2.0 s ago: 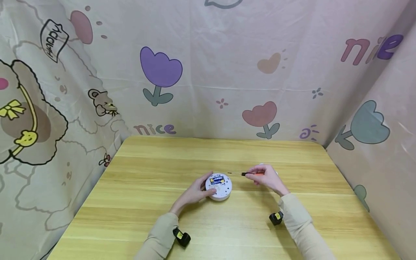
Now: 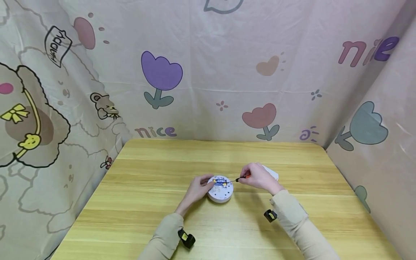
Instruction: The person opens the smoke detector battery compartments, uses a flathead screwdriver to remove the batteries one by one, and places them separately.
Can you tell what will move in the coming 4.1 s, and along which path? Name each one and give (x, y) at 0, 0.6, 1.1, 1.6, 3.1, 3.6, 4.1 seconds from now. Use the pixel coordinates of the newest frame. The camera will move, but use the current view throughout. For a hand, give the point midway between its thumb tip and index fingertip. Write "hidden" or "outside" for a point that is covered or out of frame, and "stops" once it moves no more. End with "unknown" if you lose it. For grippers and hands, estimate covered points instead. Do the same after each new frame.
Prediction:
black and orange screwdriver: (240, 178) (237, 178) (233, 179) (231, 178) (241, 179) (244, 183) (245, 184)

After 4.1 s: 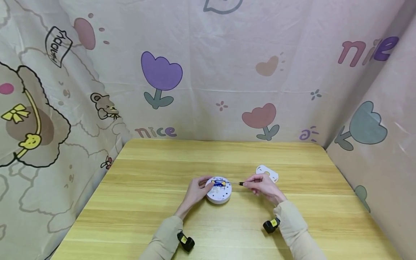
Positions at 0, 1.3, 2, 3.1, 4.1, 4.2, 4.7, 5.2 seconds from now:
left hand: (209, 182) (209, 182) (209, 182) (213, 185) (214, 188) stops

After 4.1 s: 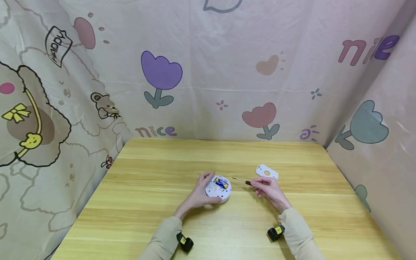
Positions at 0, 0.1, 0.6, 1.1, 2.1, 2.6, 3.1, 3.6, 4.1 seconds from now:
blue and yellow battery: (222, 183) (222, 183) (222, 182) (224, 183) (224, 186) (223, 189) stops

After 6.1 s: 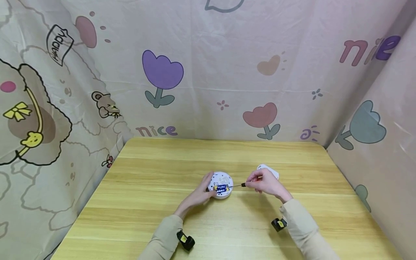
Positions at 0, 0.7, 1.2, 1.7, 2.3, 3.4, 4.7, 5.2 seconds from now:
right hand: (244, 187) (238, 186) (240, 186) (243, 186) (239, 186) (247, 188) (248, 185) (250, 181)

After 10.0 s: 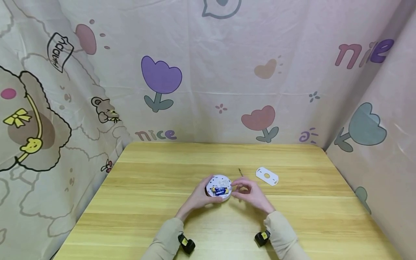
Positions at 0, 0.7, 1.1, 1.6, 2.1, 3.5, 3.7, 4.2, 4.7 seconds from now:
blue and yellow battery: (221, 193) (221, 193) (222, 193) (222, 193) (221, 193) (226, 190) (231, 187) (239, 181) (247, 177)
right hand: (228, 192) (222, 195) (222, 195) (223, 194) (222, 194) (229, 190) (233, 188) (241, 183) (248, 179)

